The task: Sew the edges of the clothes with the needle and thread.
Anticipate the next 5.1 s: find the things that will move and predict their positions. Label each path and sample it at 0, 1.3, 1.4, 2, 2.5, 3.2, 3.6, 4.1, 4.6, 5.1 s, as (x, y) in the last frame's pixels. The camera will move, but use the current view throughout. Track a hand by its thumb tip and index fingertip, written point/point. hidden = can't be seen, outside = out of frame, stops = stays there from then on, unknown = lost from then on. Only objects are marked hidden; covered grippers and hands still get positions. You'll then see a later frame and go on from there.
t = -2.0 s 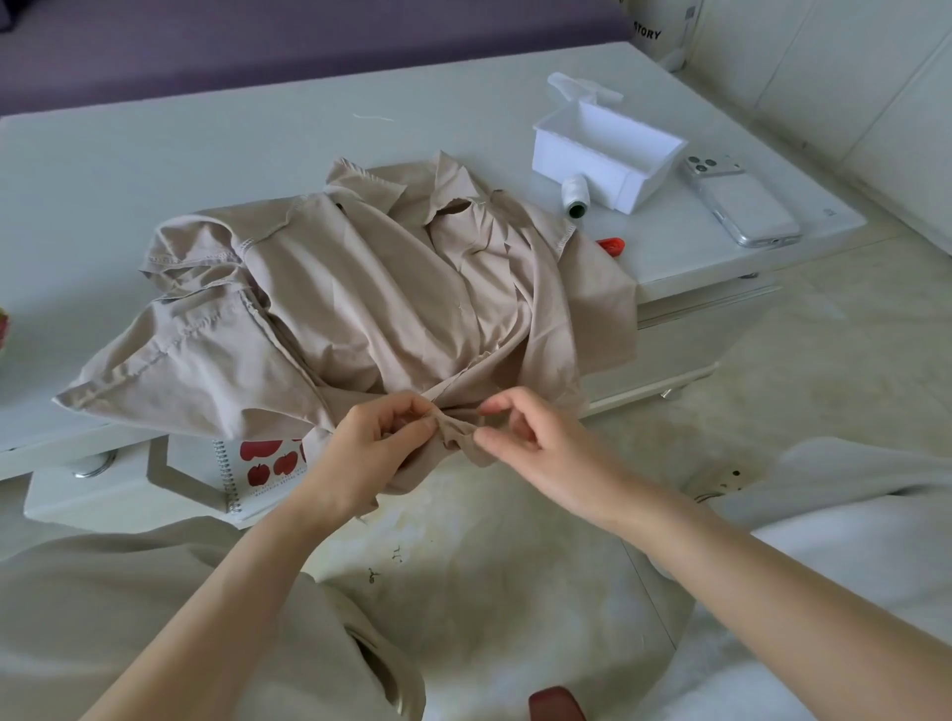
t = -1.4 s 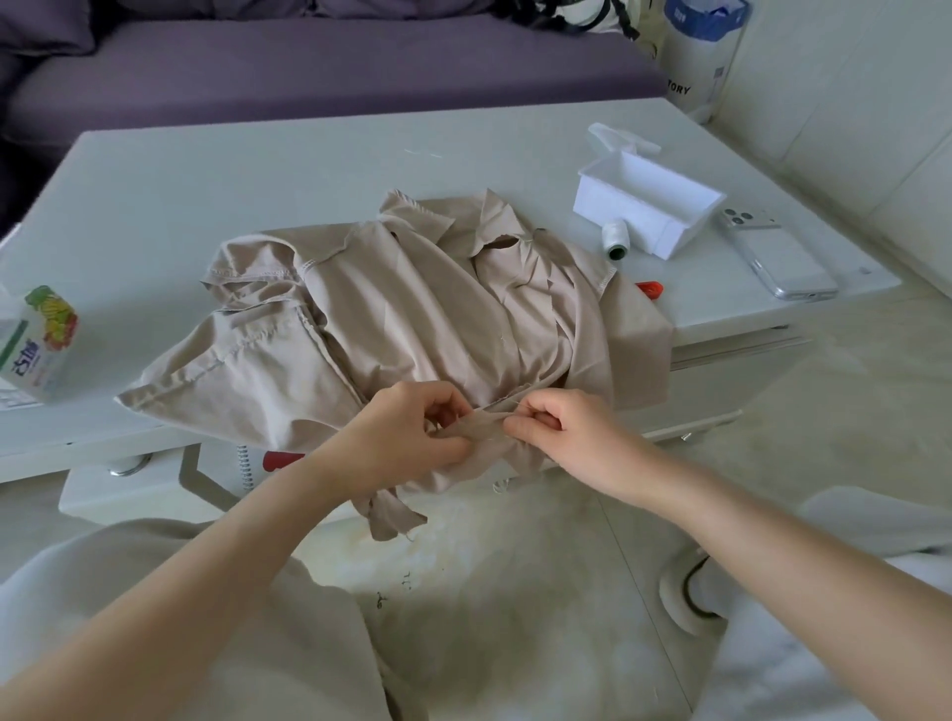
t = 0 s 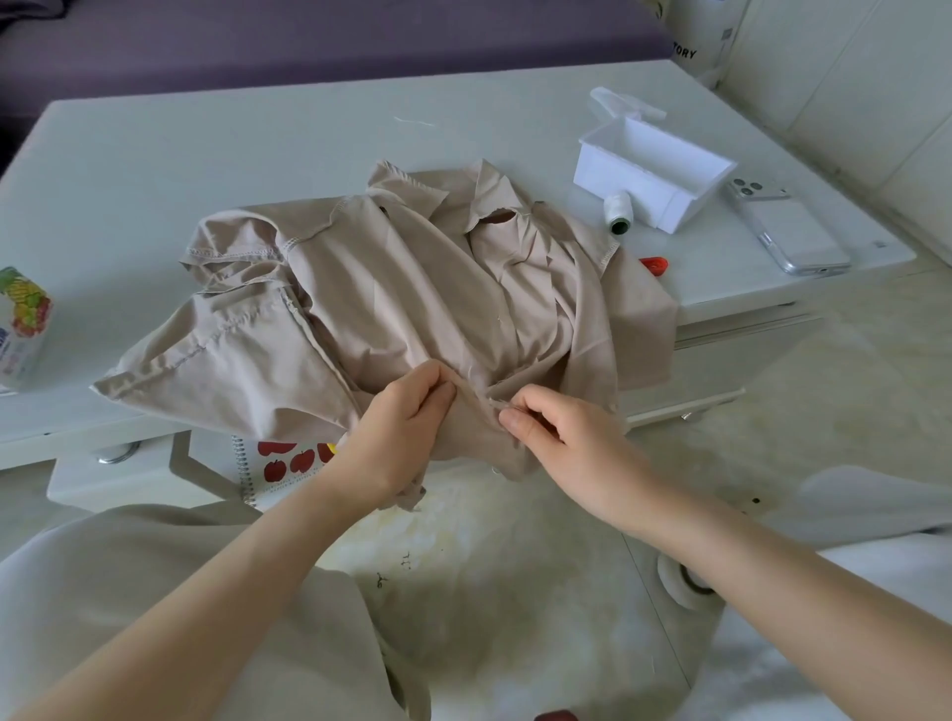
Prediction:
sewing needle with white thread: (498, 404) (505, 412) (506, 412) hidden hidden (481, 389) (473, 381) (438, 391) (514, 451) (583, 506)
left hand: (445, 378)/(448, 412) (468, 379)/(470, 411) (470, 381)/(471, 413) (479, 391)/(477, 416) (474, 383)/(472, 410) (457, 369)/(461, 393) (460, 374)/(461, 398) (451, 382)/(453, 405) (429, 360)/(432, 377) (417, 349)/(418, 364)
right hand: (499, 407)/(517, 438) (506, 428)/(483, 435) (507, 429)/(480, 435) (498, 437)/(463, 428) (463, 414)/(455, 439) (488, 413)/(466, 409) (500, 384)/(479, 367) (441, 387)/(445, 393) (511, 456)/(515, 475) (584, 519)/(585, 534)

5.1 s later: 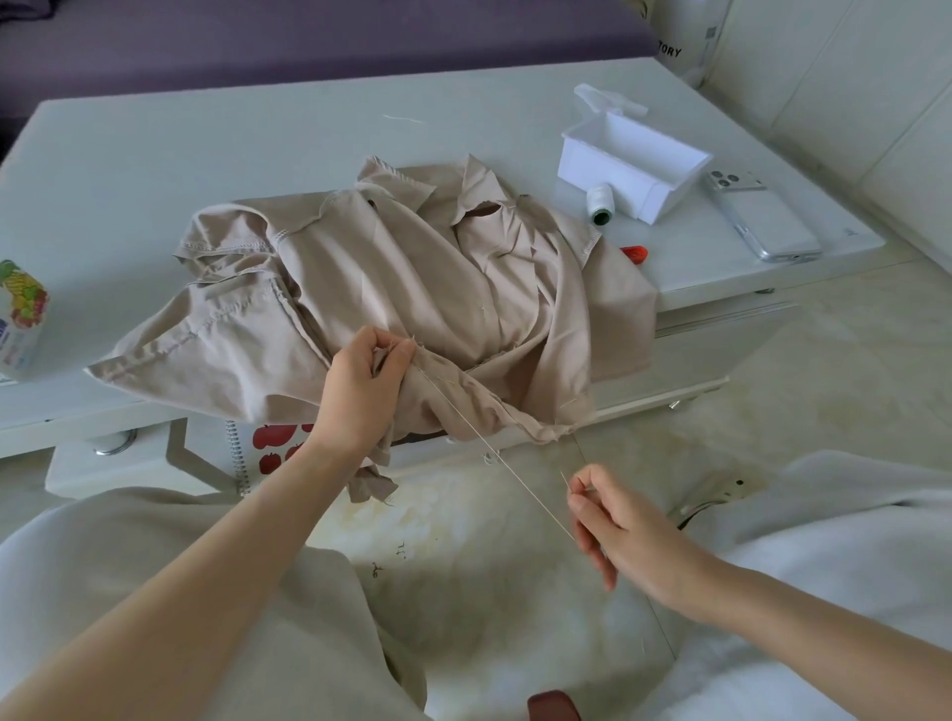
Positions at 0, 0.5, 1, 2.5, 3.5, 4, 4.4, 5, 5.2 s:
sewing needle with white thread: (567, 482) (491, 391) (483, 372) (519, 389) hidden hidden hidden (500, 393) (487, 403)
left hand: (405, 335)/(406, 350) (435, 344)/(439, 364) (451, 415)/(452, 389) (409, 334)/(413, 353) (411, 326)/(422, 347) (473, 387)/(471, 416) (486, 391)/(479, 420) (459, 374)/(462, 394) (456, 375)/(462, 392)
right hand: (567, 495)/(568, 508) (484, 396)/(497, 386) (473, 376)/(499, 411) (505, 411)/(533, 434) (483, 369)/(529, 413) (488, 382)/(532, 415) (479, 382)/(490, 426) (514, 392)/(495, 395) (501, 405)/(504, 419)

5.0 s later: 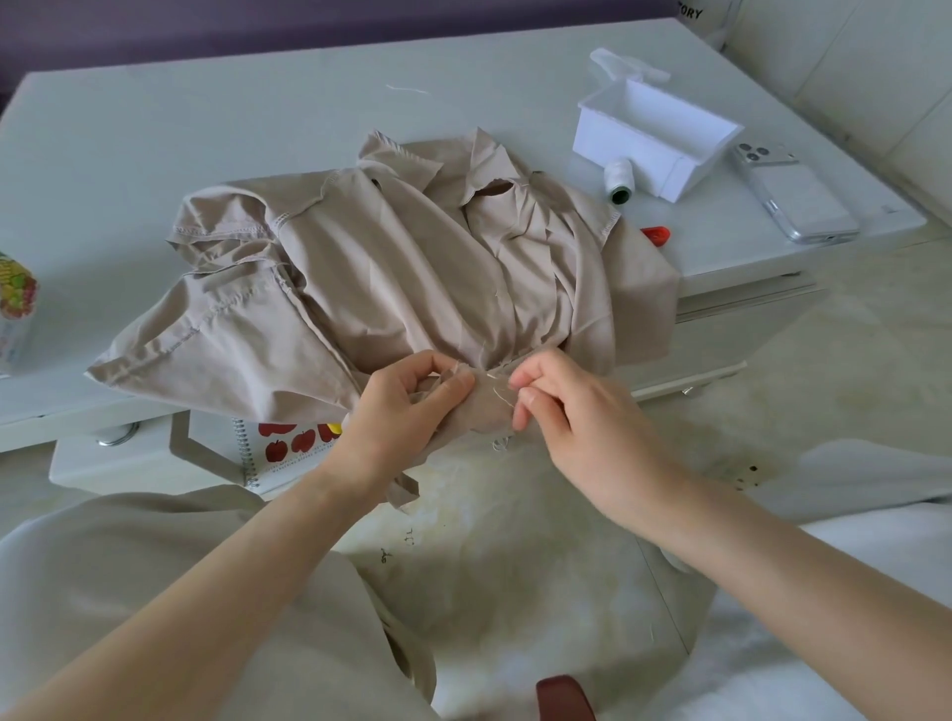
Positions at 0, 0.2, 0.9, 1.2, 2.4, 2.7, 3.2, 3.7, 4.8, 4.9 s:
sewing needle with white thread: (513, 388) (500, 399) (488, 386) (476, 392) (437, 360) (442, 362) (439, 356) (443, 361) (505, 360) (540, 354)
left hand: (470, 368)/(472, 388) (466, 369)/(472, 386) (480, 380)/(485, 393) (467, 370)/(473, 380) (439, 365)/(445, 371) (442, 366)/(447, 376) (437, 361)/(441, 373) (439, 366)/(443, 381) (490, 407)/(494, 416) (488, 406)/(494, 417)
right hand: (528, 387)/(508, 390) (514, 401)/(518, 416) (490, 388)/(491, 403) (476, 403)/(458, 392) (515, 519)/(498, 523) (525, 462)/(524, 483) (489, 547)/(485, 553) (484, 508)/(505, 522) (511, 352)/(500, 358) (542, 335)/(535, 339)

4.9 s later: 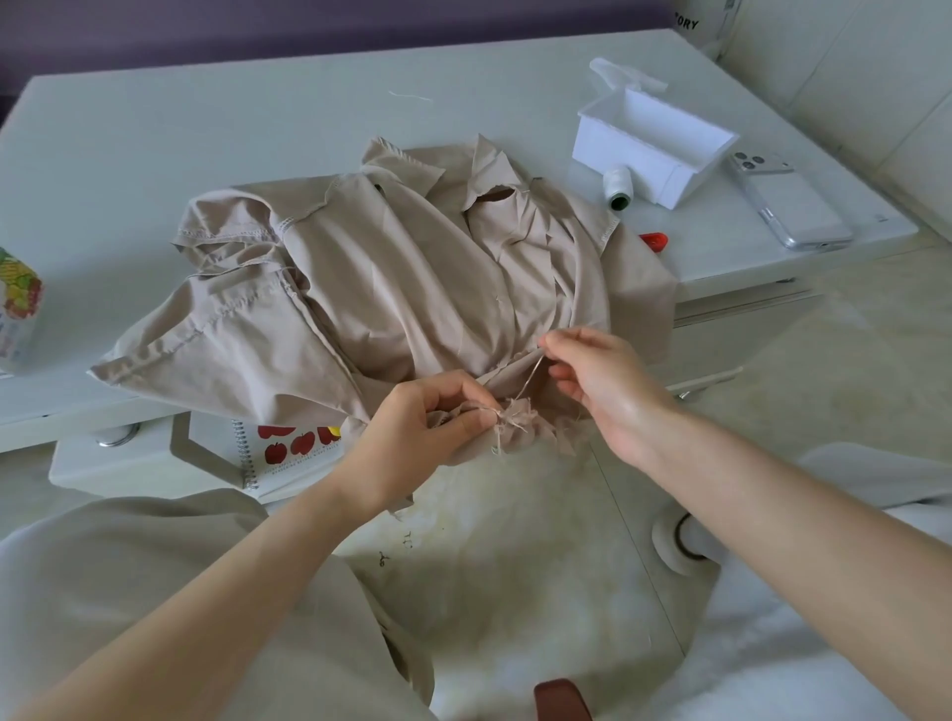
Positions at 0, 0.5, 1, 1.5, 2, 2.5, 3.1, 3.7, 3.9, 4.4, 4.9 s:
sewing needle with white thread: (540, 357) (625, 374) (669, 417) (527, 373) (490, 389) (487, 389) (489, 397) (492, 402) (493, 405) (494, 405) (484, 404)
left hand: (489, 408)/(495, 418) (473, 394)/(481, 413) (440, 365)/(453, 384) (451, 366)/(460, 389) (452, 376)/(458, 394) (463, 377)/(473, 394) (462, 373)/(471, 395) (463, 374)/(472, 395) (472, 376)/(479, 396) (471, 382)/(481, 401) (475, 385)/(485, 402)
right hand: (542, 338)/(536, 342) (640, 370)/(625, 381) (681, 422)/(664, 426) (531, 377)/(526, 379) (508, 381)/(485, 397) (494, 393)/(487, 407) (500, 409)/(488, 424) (499, 410)/(487, 430) (497, 412)/(485, 429) (498, 415)/(493, 430) (474, 417)/(463, 425)

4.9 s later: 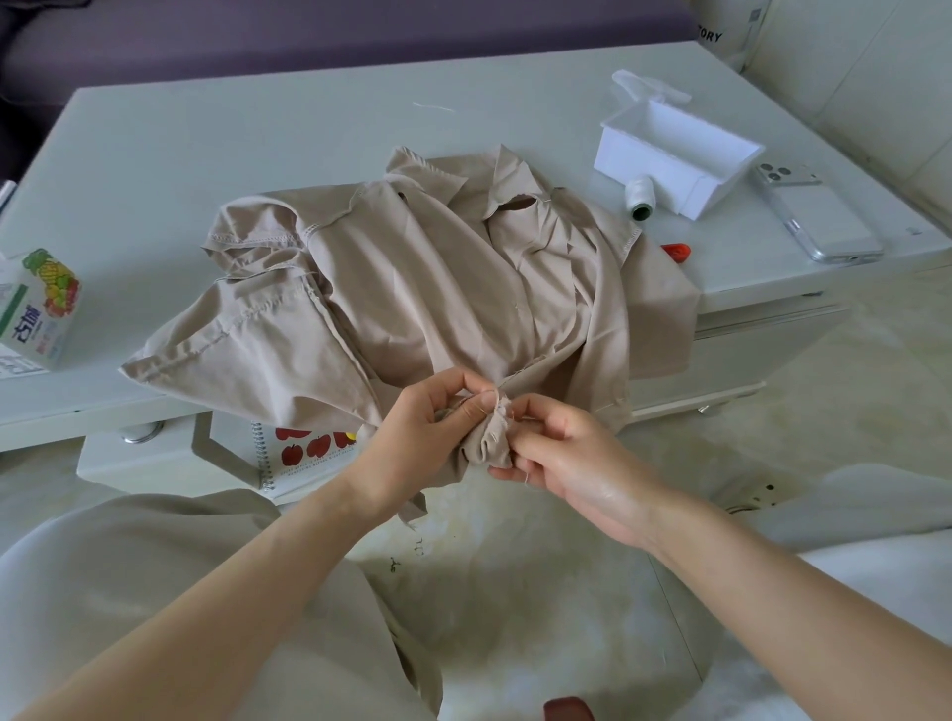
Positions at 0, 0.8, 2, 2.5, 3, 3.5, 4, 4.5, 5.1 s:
sewing needle with white thread: (503, 412) (496, 406) (515, 407) (611, 485) (581, 426) (510, 397) (537, 387) (543, 394) (515, 421)
left hand: (494, 392)/(503, 409) (482, 384)/(491, 405) (465, 375)/(470, 394) (455, 367)/(464, 386) (476, 378)/(481, 402) (485, 385)/(490, 404) (515, 427)/(504, 435) (481, 398)/(488, 413) (478, 396)/(484, 409)
right hand: (492, 424)/(481, 432) (478, 439)/(473, 432) (517, 408)/(503, 437) (612, 487)/(609, 514) (595, 432)/(575, 435) (519, 383)/(505, 398) (546, 386)/(530, 401) (554, 402)/(548, 405) (517, 429)/(527, 441)

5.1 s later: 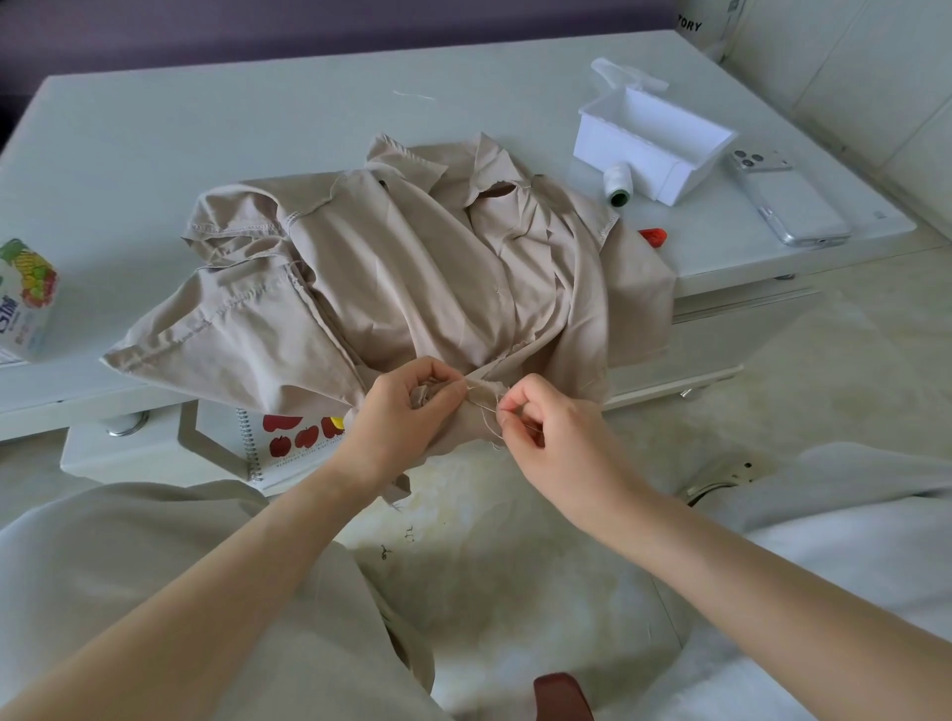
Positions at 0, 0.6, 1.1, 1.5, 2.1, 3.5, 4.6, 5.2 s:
sewing needle with white thread: (497, 401) (487, 400) (465, 388) (472, 383) (435, 339) (479, 359) (655, 390) (504, 389)
left hand: (461, 379)/(467, 391) (477, 391)/(485, 398) (456, 371)/(465, 378) (464, 373)/(473, 383) (448, 357)/(454, 364) (479, 383)/(489, 392) (465, 377)/(471, 394) (474, 380)/(479, 400)
right hand: (499, 410)/(509, 420) (490, 406)/(498, 413) (473, 409)/(458, 385) (460, 410)/(478, 415) (516, 439)/(509, 451) (478, 345)/(462, 361) (670, 393)/(653, 404) (496, 393)/(531, 425)

